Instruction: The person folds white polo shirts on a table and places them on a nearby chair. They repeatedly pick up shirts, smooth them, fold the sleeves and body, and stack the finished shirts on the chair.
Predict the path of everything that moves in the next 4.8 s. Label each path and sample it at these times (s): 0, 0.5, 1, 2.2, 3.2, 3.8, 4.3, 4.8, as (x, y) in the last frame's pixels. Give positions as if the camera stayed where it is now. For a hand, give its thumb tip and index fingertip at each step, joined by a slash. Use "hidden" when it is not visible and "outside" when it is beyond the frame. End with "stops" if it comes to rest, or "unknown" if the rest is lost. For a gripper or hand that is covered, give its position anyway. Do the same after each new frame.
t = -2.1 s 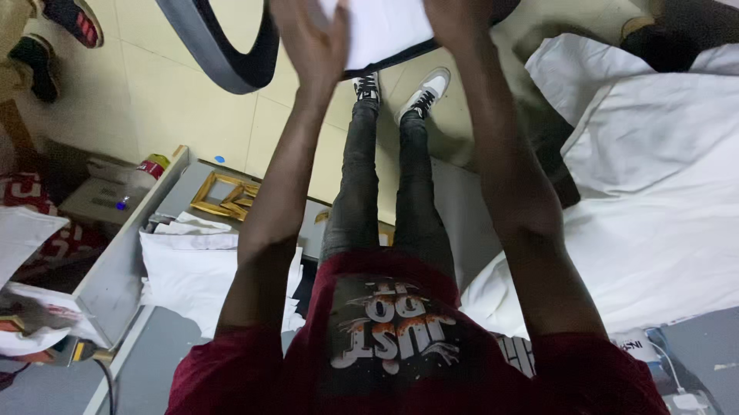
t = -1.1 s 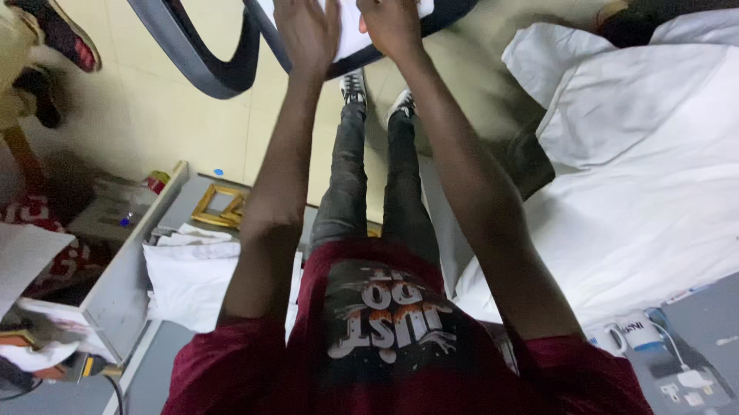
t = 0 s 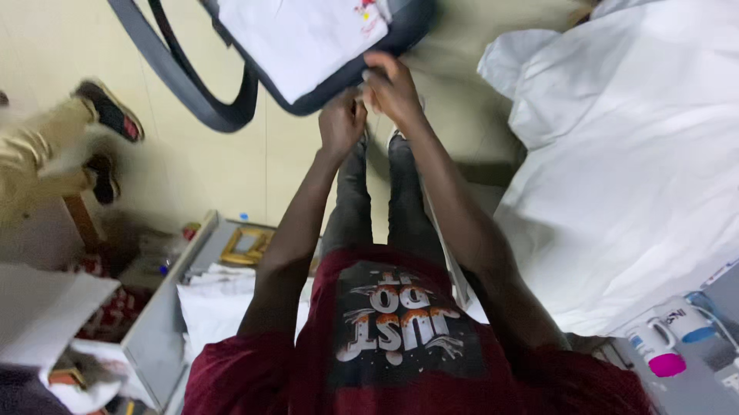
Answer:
cream-white polo shirt with red logo: (629, 144) (629, 144) (629, 144) (630, 68) (615, 100) (675, 131) (597, 84) outside
left hand: (359, 105)/(360, 98) (426, 107)/(430, 102) (453, 54)/(458, 7) (489, 71)/(488, 63) (515, 105)/(527, 103) (639, 50)/(643, 41) unknown
right hand: (364, 72)/(361, 59) (472, 122)/(473, 110) (489, 117)/(493, 104) (526, 35)/(520, 60) (678, 75)/(729, 53) outside (686, 142)/(715, 139) outside

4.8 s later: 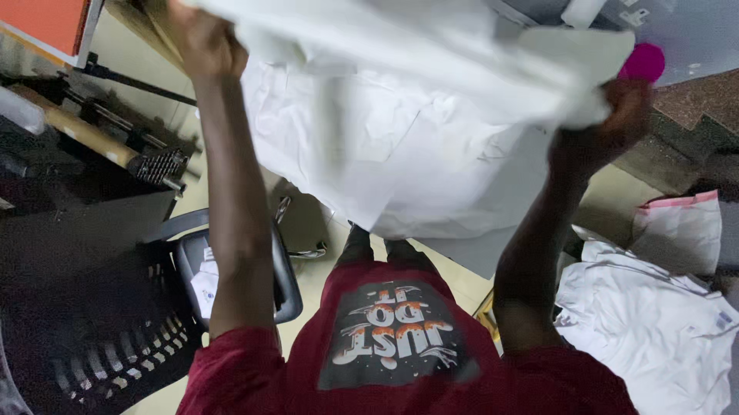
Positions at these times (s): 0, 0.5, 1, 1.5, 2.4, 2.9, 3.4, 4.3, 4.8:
cream-white polo shirt with red logo: (416, 69) (396, 150) (402, 150) (394, 157) (385, 159) (420, 123) (421, 130) (387, 172) (384, 196)
right hand: (580, 95)/(590, 106) (437, 227)/(442, 214) (478, 164)/(488, 155) (461, 139)/(471, 137) (466, 205)/(465, 189) (530, 130)/(584, 116) (439, 218)/(453, 195) (449, 243)/(453, 235) (441, 268)/(446, 262)

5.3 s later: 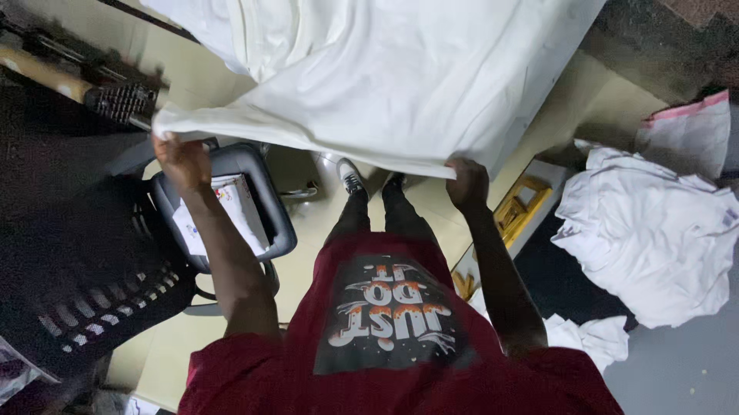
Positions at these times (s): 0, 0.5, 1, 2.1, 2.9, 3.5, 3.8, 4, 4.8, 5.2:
cream-white polo shirt with red logo: (387, 86) (392, 69) (392, 56) (373, 36) (375, 59) (376, 36) (376, 30) (379, 22) (370, 11) (367, 2)
left hand: (168, 127)/(162, 116) (225, 17)/(226, 5) outside (212, 70)/(218, 77) (205, 65)/(208, 65) (270, 77)/(243, 47) (225, 41)/(215, 30) (254, 25)/(257, 16) (195, 17)/outside (192, 18)/outside
right hand: (449, 171)/(446, 166) (515, 122)/(518, 124) (506, 120)/(524, 118) (489, 130)/(496, 140) (492, 170)/(496, 171) (360, 56)/(348, 46) (327, 10)/(317, 3) (306, 14)/(303, 15) (282, 44)/(276, 18) (303, 31)/(283, 21)

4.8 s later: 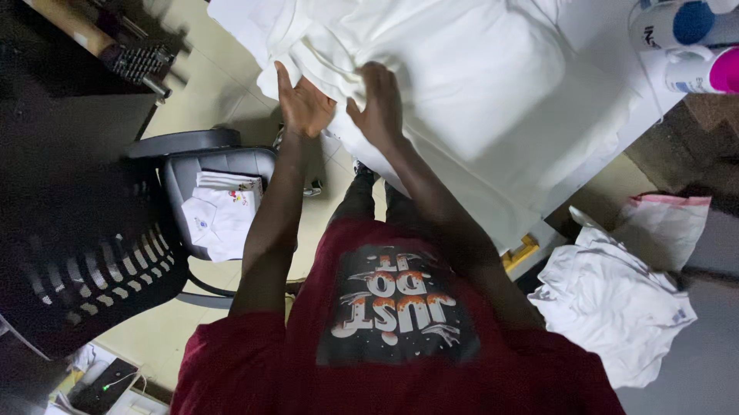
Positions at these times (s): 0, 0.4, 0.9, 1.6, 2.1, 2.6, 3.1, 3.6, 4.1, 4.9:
cream-white polo shirt with red logo: (445, 98) (445, 93) (446, 68) (463, 91) (470, 93) (466, 88) (441, 109) stops
left hand: (277, 64)/(327, 49) (274, 65)/(325, 51) (356, 37)/(349, 9) outside outside outside (317, 4)/outside (309, 47)/(312, 47) outside (350, 13)/outside
right hand: (351, 102)/(354, 80) (377, 102)/(365, 94) (519, 92)/(516, 94) (608, 114)/(635, 91) (618, 112)/(626, 120) (556, 170)/(571, 172) (571, 193)/(582, 187) (548, 177)/(552, 183) (573, 131)/(573, 132) (561, 168)/(569, 165)

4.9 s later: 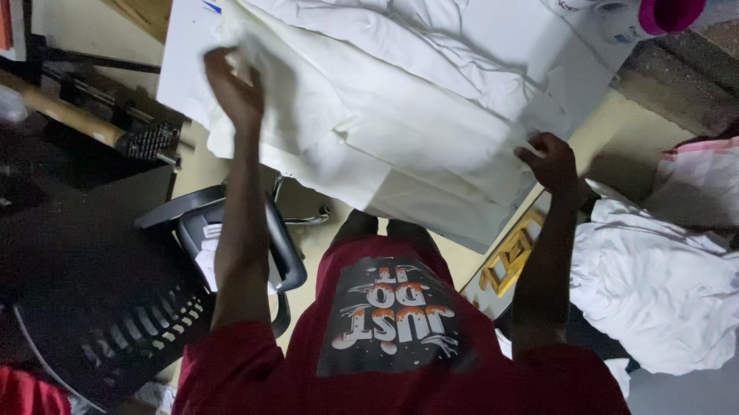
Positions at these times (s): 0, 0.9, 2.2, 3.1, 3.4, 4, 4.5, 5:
cream-white polo shirt with red logo: (369, 121) (384, 132) (410, 148) (364, 130) (356, 130) stops
left hand: (249, 69)/(241, 53) (361, 154)/(364, 140) (475, 234)/(472, 227) (339, 180)/(349, 187) (328, 172)/(325, 168) (325, 181)/(318, 168) (343, 174)/(336, 181) (379, 201)/(380, 210)
right hand: (516, 149)/(527, 142) (551, 149)/(551, 148) (548, 147)/(555, 134) (398, 85)/(403, 66) (386, 66)/(390, 64) (384, 73)/(384, 73) (431, 91)/(429, 82) (442, 99)/(451, 101)

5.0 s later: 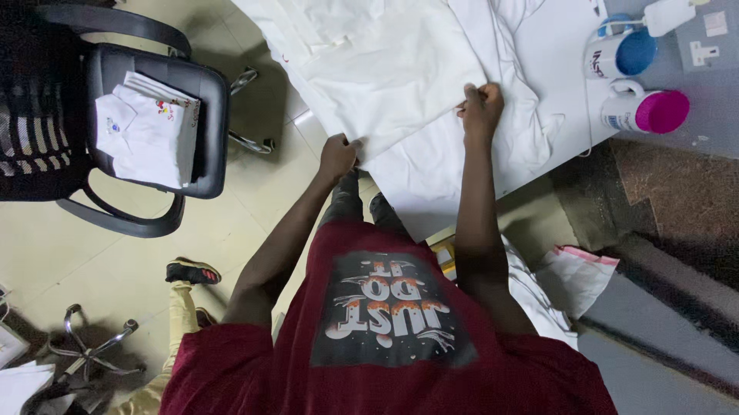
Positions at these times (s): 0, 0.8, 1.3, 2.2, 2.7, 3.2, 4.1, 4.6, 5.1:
cream-white polo shirt with red logo: (375, 63) (384, 72) (378, 72) outside outside (367, 25) (368, 23) (360, 54) (377, 70)
left hand: (360, 143)/(356, 152) (376, 155)/(369, 161) (347, 157)/(354, 159) (251, 18)/(246, 24) outside (353, 119)/(359, 107) (319, 43)/(307, 31) (323, 112)/(327, 102) (326, 45)/(305, 13)
right hand: (469, 84)/(473, 90) (470, 86)/(473, 87) (474, 84)/(498, 55) outside unknown

